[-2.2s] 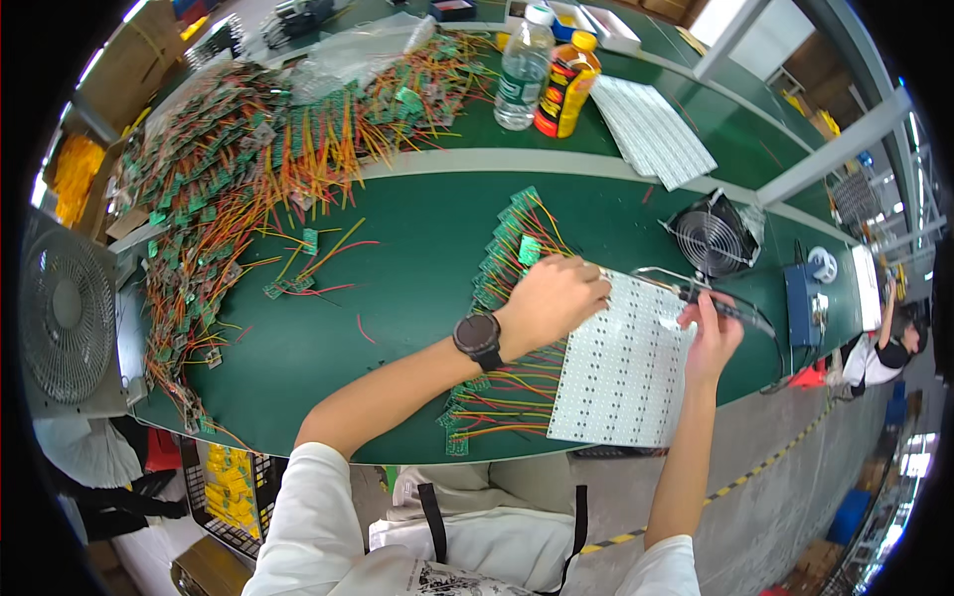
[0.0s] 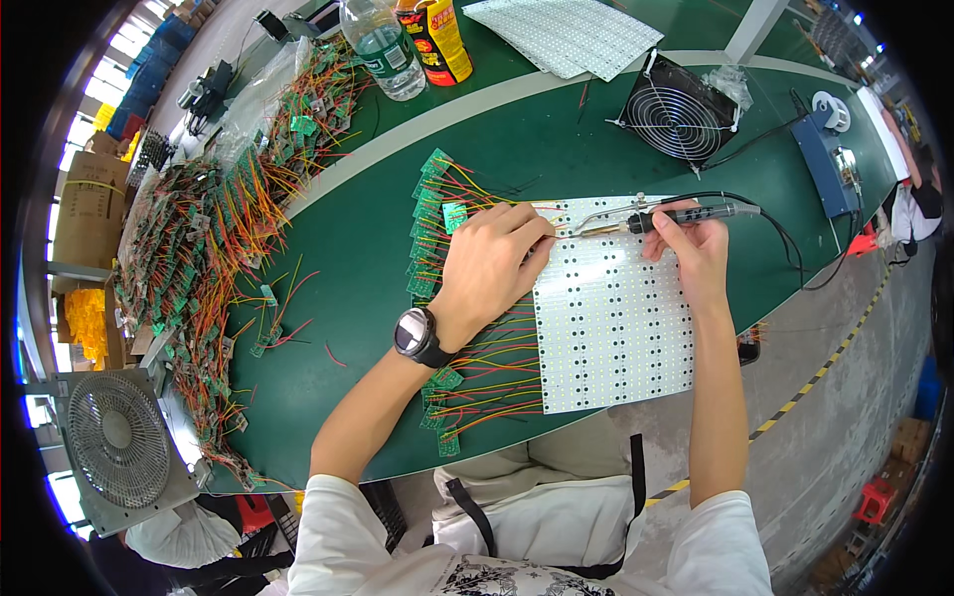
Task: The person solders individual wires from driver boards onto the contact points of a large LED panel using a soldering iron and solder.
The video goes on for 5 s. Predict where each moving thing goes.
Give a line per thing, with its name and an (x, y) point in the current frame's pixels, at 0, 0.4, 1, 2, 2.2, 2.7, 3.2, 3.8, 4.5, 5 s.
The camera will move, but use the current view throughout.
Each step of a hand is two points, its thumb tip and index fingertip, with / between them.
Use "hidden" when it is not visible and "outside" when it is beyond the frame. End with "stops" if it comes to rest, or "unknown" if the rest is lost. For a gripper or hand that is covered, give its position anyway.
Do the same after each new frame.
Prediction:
small green driver board with wires: (259, 349) (259, 349) (259, 349) (259, 349) (250, 348) (286, 408) (429, 350) (448, 375) stops
left hand: (549, 242)/(544, 237) (548, 242)/(544, 238) (548, 239)/(540, 235) (259, 340)/(247, 336) (269, 343)/(259, 327) (278, 381)/(280, 382) (437, 301)/(438, 299) (529, 278)/(519, 264) (554, 241)/(544, 237) (553, 240)/(544, 236)
right hand: (658, 217)/(654, 214) (663, 215)/(657, 212) (665, 209)/(662, 207) (666, 201)/(659, 198) (666, 199)/(658, 197) (669, 200)/(662, 195) (668, 204)/(663, 199) (670, 206)/(663, 203) (670, 212)/(664, 207) (666, 213)/(660, 210)

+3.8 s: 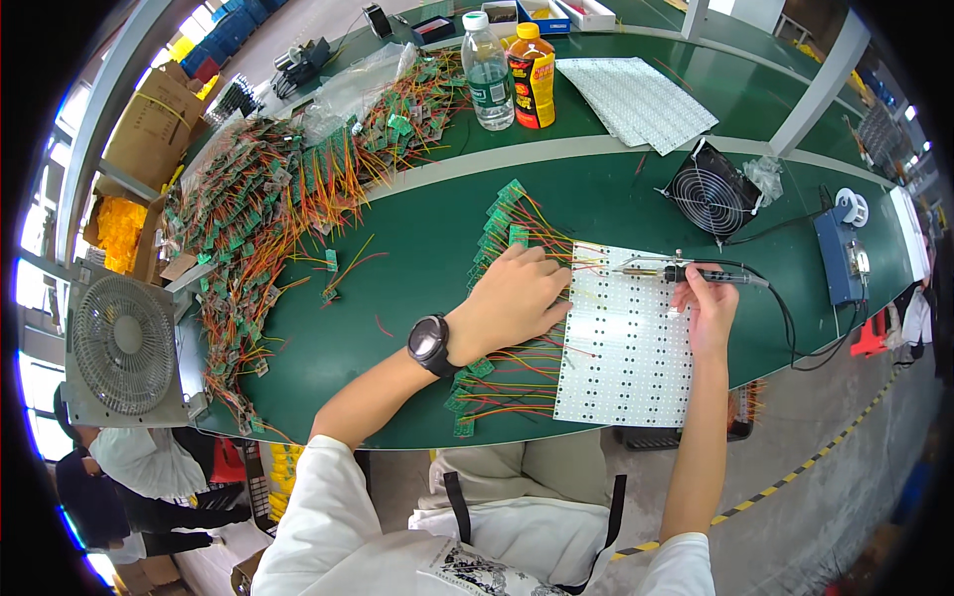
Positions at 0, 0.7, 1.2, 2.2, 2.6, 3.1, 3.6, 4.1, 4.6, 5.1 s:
left hand: (566, 302)/(560, 289) (592, 277)/(585, 273) (592, 277)/(585, 272) (592, 277)/(585, 272) (592, 280)/(583, 272) (583, 334)/(580, 324) (583, 285)/(579, 281) stops

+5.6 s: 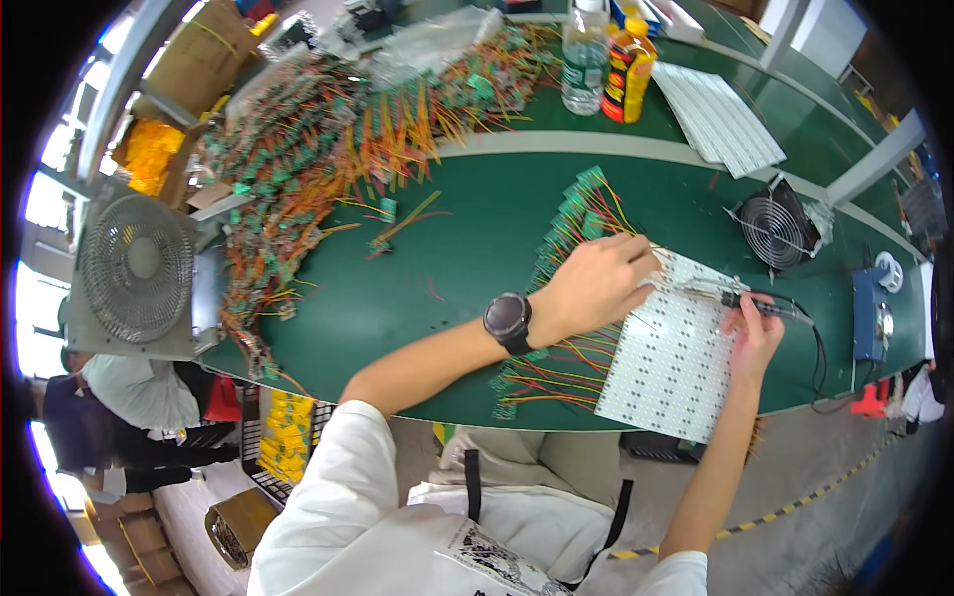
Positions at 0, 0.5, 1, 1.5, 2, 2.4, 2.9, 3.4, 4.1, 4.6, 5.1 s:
soldering iron: (742, 301) (746, 300) (747, 301) (751, 301) (756, 302) (760, 305) (775, 302) (744, 314) stops
small green driver board with wires: (380, 244) (369, 238) (375, 283) (377, 256) (571, 295) (533, 352) (539, 357) stops
left hand: (648, 289)/(650, 272) (373, 227)/(362, 217) (380, 268)/(374, 262) (375, 227)/(377, 229) (588, 261)/(591, 260) (654, 290)/(650, 284) (651, 295)/(647, 291) (642, 294)/(641, 290) stops
right hand: (748, 297)/(745, 293) (748, 296)/(746, 289) (752, 296)/(750, 291) (753, 297)/(752, 292) (761, 297)/(757, 291) (765, 301)/(762, 293) (772, 298)/(769, 287) (748, 314)/(746, 304) (743, 314)/(740, 305) (743, 313)/(740, 304) (751, 313)/(747, 304)

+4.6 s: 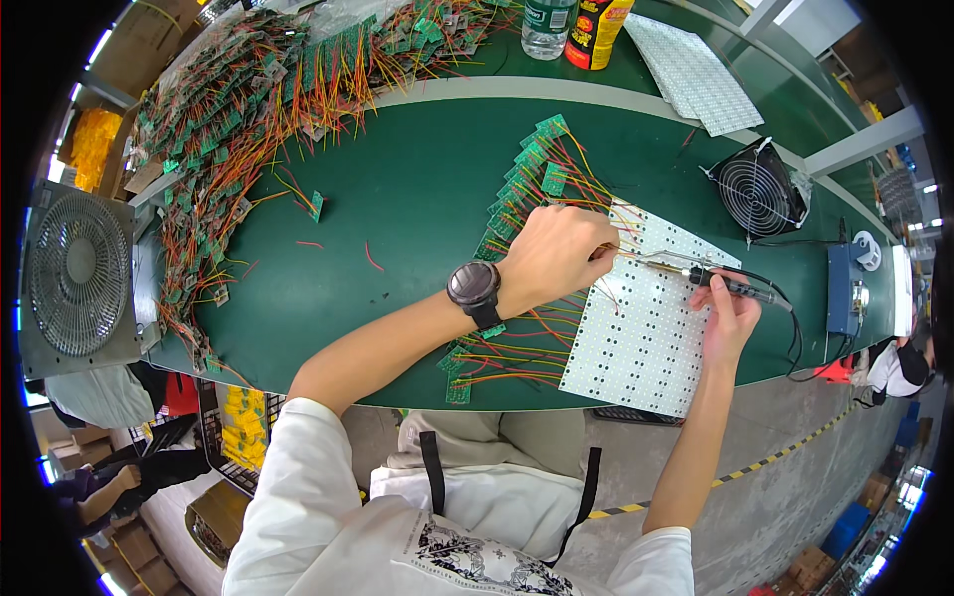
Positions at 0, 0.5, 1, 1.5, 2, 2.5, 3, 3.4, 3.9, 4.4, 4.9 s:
small green driver board with wires: (493, 329) (492, 328) (490, 325) hidden hidden hidden hidden hidden hidden hidden (542, 238)
left hand: (607, 254)/(603, 250) (608, 254)/(604, 249) (608, 260)/(609, 247) (613, 294)/(610, 281) (617, 265)/(613, 254) (619, 263)/(615, 252) (617, 263)/(613, 252) (615, 262)/(615, 252) (616, 262)/(615, 251) (619, 262)/(617, 249) (431, 258)/(423, 241)

